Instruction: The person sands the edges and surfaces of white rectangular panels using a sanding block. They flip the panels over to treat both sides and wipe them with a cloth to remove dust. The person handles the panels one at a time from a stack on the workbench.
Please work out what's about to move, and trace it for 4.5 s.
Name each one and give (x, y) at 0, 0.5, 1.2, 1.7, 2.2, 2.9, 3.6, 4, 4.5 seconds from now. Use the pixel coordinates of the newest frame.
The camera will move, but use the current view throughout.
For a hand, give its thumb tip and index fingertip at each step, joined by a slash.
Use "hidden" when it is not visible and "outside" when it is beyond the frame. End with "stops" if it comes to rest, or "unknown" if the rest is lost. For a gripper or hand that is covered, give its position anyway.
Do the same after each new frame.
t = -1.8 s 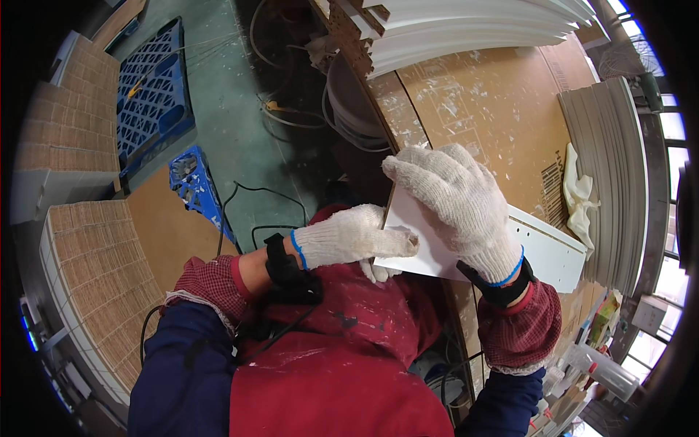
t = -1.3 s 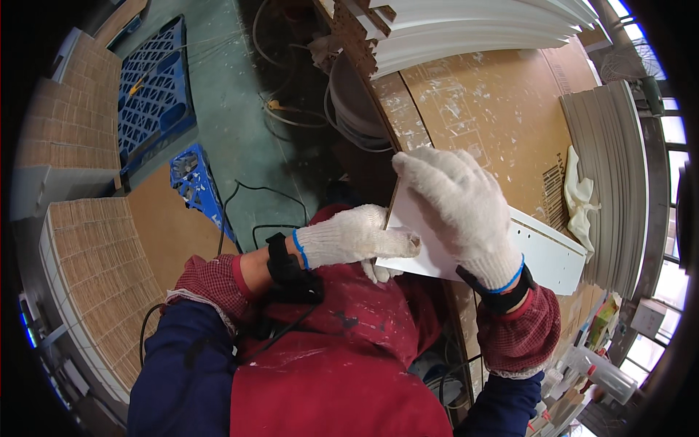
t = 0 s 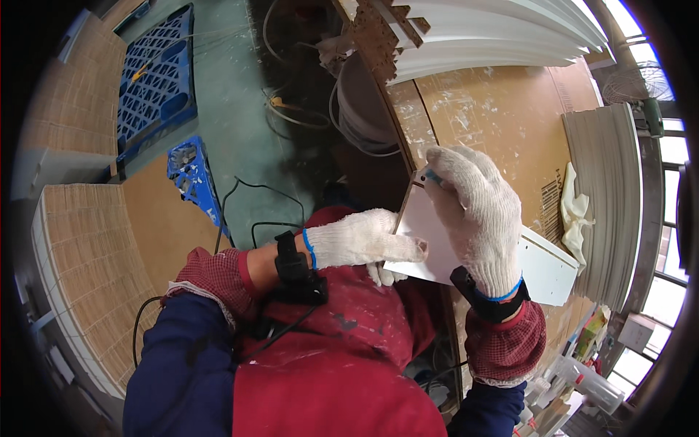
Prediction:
long white panel with groove and holes: (494, 246) (492, 246) (493, 253) (496, 251) (495, 251) (480, 240) (456, 223) (456, 230) (457, 232)
small blue sanding block: (434, 176) (493, 198) (473, 217) (497, 212) (520, 207) (538, 349) (571, 261) (574, 264) (574, 272)
left hand: (425, 250)/(411, 261) (419, 250)/(406, 261) (402, 267)/(390, 275) (409, 265)/(392, 278) (409, 250)/(394, 262) (335, 182)/(334, 186) (329, 178)/(320, 185) (327, 185)/(322, 184) (327, 183)/(322, 177)
right hand: (431, 188)/(427, 157) (495, 206)/(510, 181) (469, 227)/(481, 199) (417, 180)/(423, 165) (520, 211)/(527, 196) (547, 351)/(545, 347) (579, 263)/(578, 259) (575, 263)/(577, 259) (579, 276)/(580, 272)

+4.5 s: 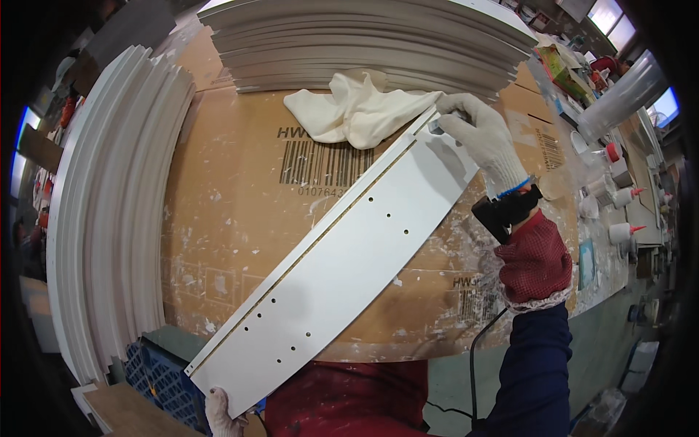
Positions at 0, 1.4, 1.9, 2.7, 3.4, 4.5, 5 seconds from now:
long white panel with groove and holes: (336, 262) (340, 278) (322, 287) (301, 273) (346, 270) stops
small blue sanding block: (437, 127) hidden (516, 228) stops
thin metal scraper blade: (495, 206) (495, 206) (495, 206) (495, 206) (495, 206) hidden (488, 182)
left hand: (215, 388)/(221, 378) (210, 383)/(205, 370) (231, 376)/(223, 368) (205, 391)/(213, 378) (213, 383)/(223, 371) (226, 391)/(232, 376) (221, 391)/(228, 379)
right hand: (446, 120)/(445, 112) (531, 212)/(530, 198) (532, 224)/(541, 204) (349, 324)/(340, 305) (353, 324)/(360, 336) (485, 187)/(504, 153) (487, 193)/(497, 189)

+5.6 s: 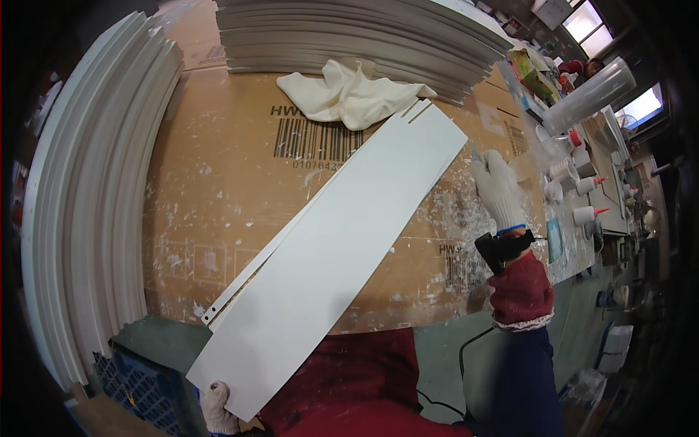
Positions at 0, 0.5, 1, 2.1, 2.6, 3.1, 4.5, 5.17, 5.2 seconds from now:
long white panel with groove and holes: (330, 251) (334, 252) (332, 249) (330, 249) (336, 262) (304, 282) (283, 304) (272, 315) (273, 315)
thin metal scraper blade: (476, 154) (351, 205) (376, 169) (431, 130) (457, 133) (345, 216) (226, 354) (214, 377) (216, 359)
left hand: (215, 383)/(220, 373) (214, 385)/(220, 372) (214, 385)/(217, 370) (213, 384)/(216, 370) (219, 373)/(225, 362) (222, 359)/(218, 337) (190, 366)/(241, 339) (192, 363)/(231, 347) (192, 362)/(232, 346)
right hand: (469, 167)/(472, 166) (366, 221)/(370, 212) (394, 185)/(398, 178) (435, 148)/(436, 148) (463, 144)/(463, 139) (355, 233)/(357, 227) (260, 353)/(251, 348) (247, 377)/(234, 374) (250, 370)/(236, 366)

